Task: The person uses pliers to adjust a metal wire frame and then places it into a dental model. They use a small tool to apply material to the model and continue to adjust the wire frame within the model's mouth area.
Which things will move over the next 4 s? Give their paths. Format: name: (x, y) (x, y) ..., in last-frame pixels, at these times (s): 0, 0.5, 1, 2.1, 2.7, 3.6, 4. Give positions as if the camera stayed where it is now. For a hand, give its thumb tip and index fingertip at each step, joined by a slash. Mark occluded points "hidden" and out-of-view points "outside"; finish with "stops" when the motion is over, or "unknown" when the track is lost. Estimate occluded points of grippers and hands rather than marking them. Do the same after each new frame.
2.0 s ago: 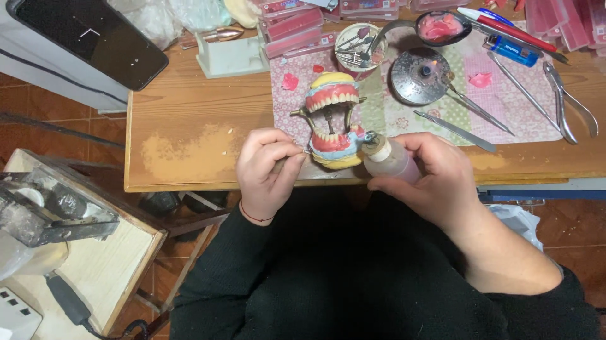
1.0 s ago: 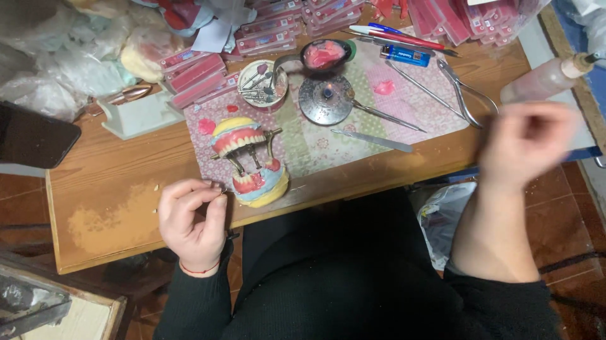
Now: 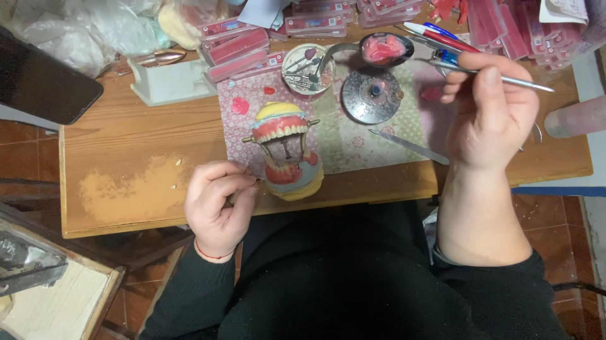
metal wax spatula: (485, 74) (460, 70) (447, 69) (442, 75) (439, 92) (347, 190) (352, 192)
right hand: (493, 68)/(472, 67) (464, 66)/(453, 67) (459, 66)/(447, 67) (464, 76)/(445, 73) (467, 91)/(445, 94) (356, 203)/(348, 193) (363, 205)/(353, 195)

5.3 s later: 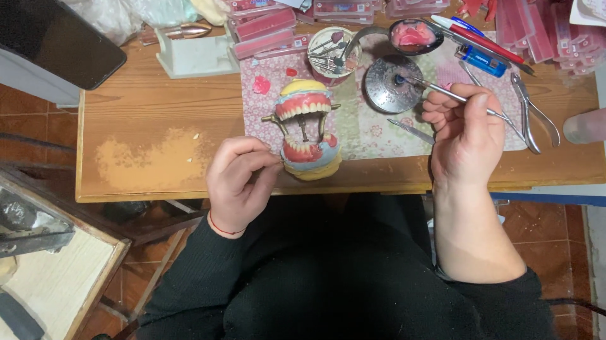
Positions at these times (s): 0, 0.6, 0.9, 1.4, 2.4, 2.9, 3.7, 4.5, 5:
metal wax spatula: (454, 96) (376, 177) (369, 187) (367, 188) (463, 90) (468, 88) (501, 57) (521, 70) (442, 112)
right hand: (486, 95)/(457, 95) (402, 185)/(383, 170) (380, 195)/(371, 180) (379, 198)/(372, 182) (496, 84)/(465, 88) (502, 81)/(469, 87) (523, 45)/(503, 52) (539, 90)/(524, 56) (454, 120)/(454, 117)

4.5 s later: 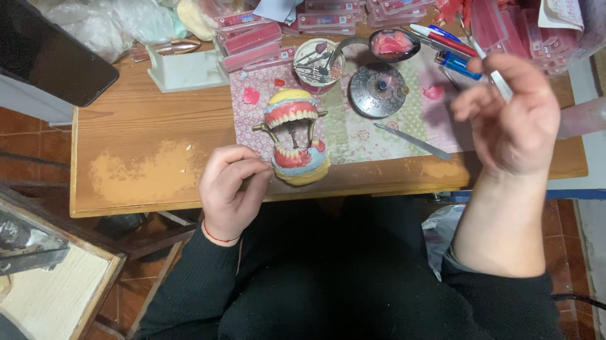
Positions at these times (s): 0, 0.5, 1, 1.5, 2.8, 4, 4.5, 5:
metal wax spatula: (492, 72) (427, 114) (433, 122) stops
small bent metal wire: (272, 167) (271, 160) (313, 164) (322, 156) (322, 143) (311, 148) (307, 149) (306, 151)
left hand: (269, 169)/(262, 164) (267, 161)/(261, 156) (293, 174)/(298, 169) (289, 166)/(293, 161) (310, 187)/(303, 155) stops
right hand: (510, 89)/(496, 59) (439, 121)/(439, 118) (329, 167)/(324, 158) (329, 158)/(332, 161) (327, 142)/(332, 140) (321, 148)/(314, 144) (318, 149)/(316, 146) (317, 150)/(315, 145)

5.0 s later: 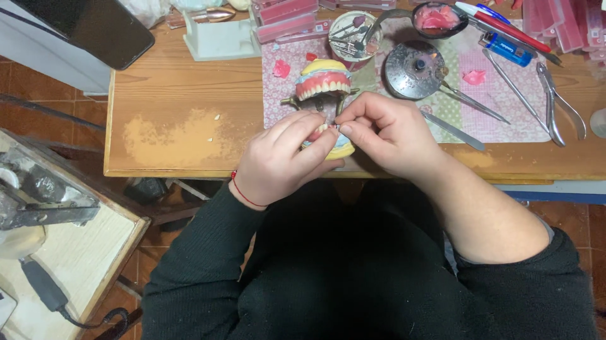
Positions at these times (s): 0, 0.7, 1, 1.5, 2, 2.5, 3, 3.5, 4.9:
right hand: (346, 127)/(344, 122) (347, 129)/(338, 124) (344, 133)/(338, 128) (341, 134)/(339, 130) (342, 134)/(340, 132) (345, 132)/(341, 131) (346, 132)/(340, 128) (346, 132)/(343, 129) (344, 139)/(347, 134)

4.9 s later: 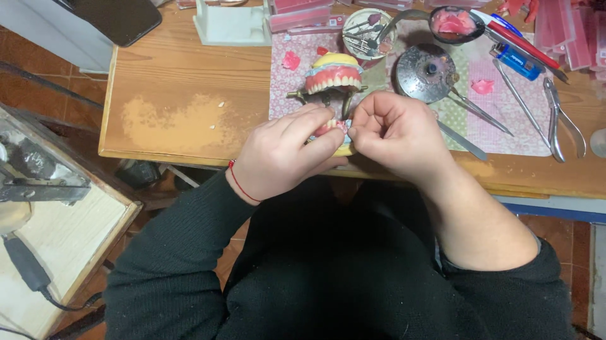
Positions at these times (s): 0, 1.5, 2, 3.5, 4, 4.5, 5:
steel pliers: (559, 115) (571, 108) outside (406, 159) (399, 165) (395, 168) (407, 162)
small bent metal wire: (346, 128) hidden hidden (383, 128) (378, 140) (374, 144) (388, 138)
left hand: (343, 161)/(339, 130) (358, 126)/(357, 121) (364, 131)/(363, 135) (384, 157)/(377, 135) (374, 149)/(374, 140) (372, 151)/(372, 147) (373, 149)/(383, 136)
right hand: (355, 135)/(359, 130) (559, 121)/(572, 131) (582, 151)/(582, 150) (405, 176)/(384, 168) (400, 177)/(381, 176) (392, 179)/(379, 188) (398, 180)/(383, 183)

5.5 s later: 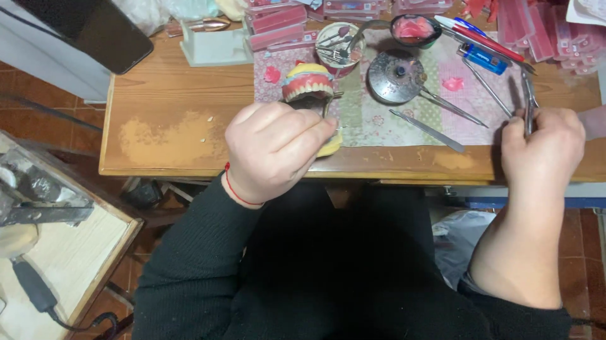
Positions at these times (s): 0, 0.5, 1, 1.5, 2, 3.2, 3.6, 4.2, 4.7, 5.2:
small bent metal wire: (344, 134) (338, 132) (333, 131) (331, 131) (331, 125) (327, 124) stops
left hand: (324, 132)/(332, 125) (322, 132)/(330, 122) (314, 141)/(322, 128) (312, 131)/(301, 114) (328, 162)/(322, 123) (325, 157)/(324, 130) (313, 142)/(323, 127) (320, 154)/(315, 128) (314, 145)/(315, 131) (311, 155)/(320, 128)
right hand: (523, 134)/(526, 129) (423, 125)/(430, 125) (347, 137)/(346, 136) (338, 131)/(342, 136) (336, 129)/(347, 135) (334, 127)/(330, 126) (334, 127)/(334, 122) (337, 121)/(327, 121) (330, 133)/(330, 129) (329, 133)/(331, 132)

